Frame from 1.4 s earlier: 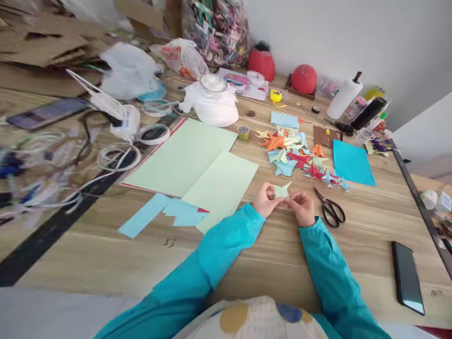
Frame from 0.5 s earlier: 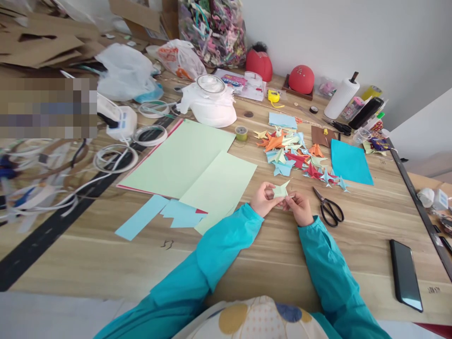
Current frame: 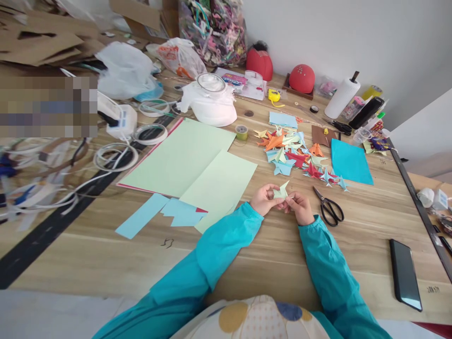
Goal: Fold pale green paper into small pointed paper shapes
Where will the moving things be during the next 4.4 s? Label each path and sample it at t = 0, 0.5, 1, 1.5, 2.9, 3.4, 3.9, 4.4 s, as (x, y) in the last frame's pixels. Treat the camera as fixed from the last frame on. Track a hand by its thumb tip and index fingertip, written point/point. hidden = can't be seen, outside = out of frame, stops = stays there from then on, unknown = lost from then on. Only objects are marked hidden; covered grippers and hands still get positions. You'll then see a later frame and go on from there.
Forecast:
small pale green folded paper shape: (281, 192) (283, 192) (285, 193) (284, 194) (279, 205) (280, 200) (282, 206) (281, 207)

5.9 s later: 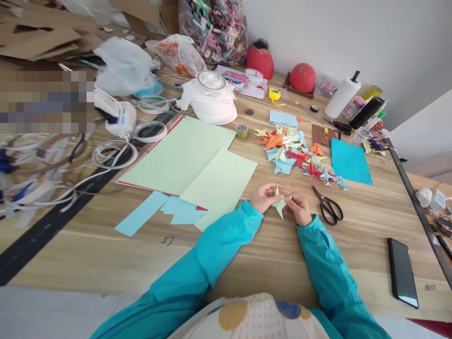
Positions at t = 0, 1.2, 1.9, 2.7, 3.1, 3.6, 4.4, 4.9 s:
small pale green folded paper shape: (280, 203) (279, 194) (279, 194) (284, 191) stops
right hand: (285, 198)/(286, 206) (288, 196)/(286, 205) (287, 196)/(284, 206) (294, 194)/(296, 187) (288, 198)/(291, 194) (285, 197)/(286, 195) (283, 196)/(286, 198) (290, 193)/(288, 195)

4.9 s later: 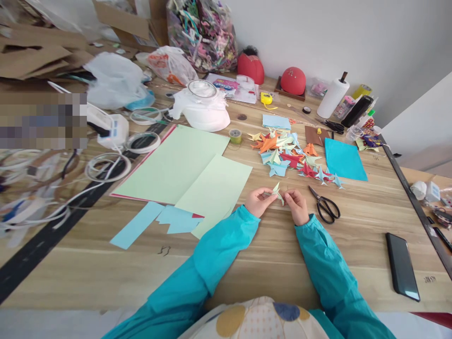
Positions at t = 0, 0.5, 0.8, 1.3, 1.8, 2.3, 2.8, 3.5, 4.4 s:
small pale green folded paper shape: (277, 192) (275, 195) (276, 197) (278, 206) (279, 204) stops
left hand: (278, 196)/(274, 195) (280, 197)/(277, 192) (279, 196)/(278, 194) (283, 202)/(281, 203) (284, 204)/(282, 195) (284, 203)/(281, 194) (282, 202)/(278, 199) (279, 192)/(281, 193) (275, 191)/(278, 187)
right hand: (286, 194)/(284, 197) (280, 200)/(281, 202) (278, 202)/(280, 203) (281, 201)/(282, 201) (285, 199)/(287, 202) (285, 199)/(288, 201) (278, 202)/(282, 204) stops

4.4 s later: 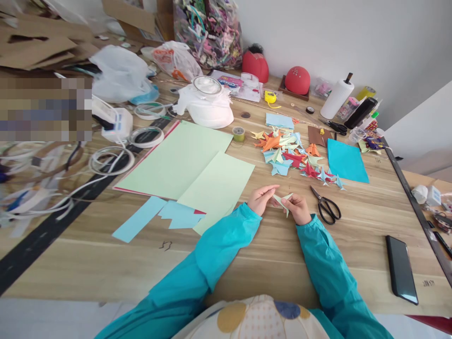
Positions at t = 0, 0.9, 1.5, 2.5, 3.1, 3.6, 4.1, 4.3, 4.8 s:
small pale green folded paper shape: (283, 202) (284, 201) (283, 201) (277, 195) stops
left hand: (277, 190)/(280, 186) (279, 191)/(277, 187) (287, 201)/(282, 194) (280, 193)/(276, 189) (278, 191)/(273, 187) (280, 192)/(275, 189) (283, 201)/(279, 192) stops

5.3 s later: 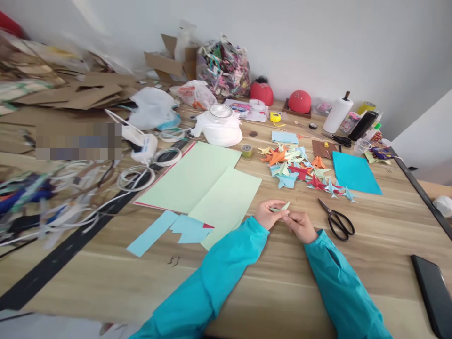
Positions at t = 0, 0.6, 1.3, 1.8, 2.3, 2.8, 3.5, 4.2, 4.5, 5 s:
right hand: (284, 218)/(291, 230) (287, 213)/(289, 225) (291, 209)/(291, 221) (290, 209)/(291, 219) (290, 213)/(297, 206) (289, 213)/(293, 208) (292, 209)/(293, 208) (291, 211)/(294, 209) (291, 212)/(293, 208) (292, 212)/(296, 212)

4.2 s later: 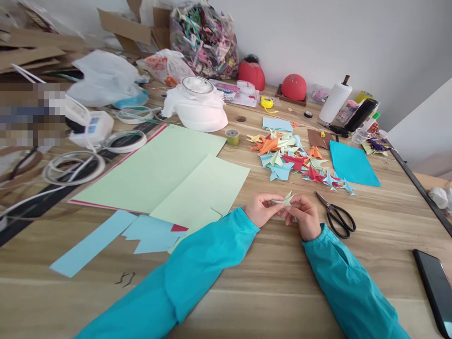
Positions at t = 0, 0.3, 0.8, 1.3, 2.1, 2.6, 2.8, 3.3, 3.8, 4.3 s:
left hand: (289, 207)/(286, 202) (289, 205)/(287, 201) (288, 207)/(286, 204) (287, 208)/(285, 201) (285, 205)/(288, 202) (287, 204)/(288, 200) (287, 204)/(288, 200) (282, 203)/(287, 199) (281, 202)/(288, 199) (286, 203)/(288, 200)

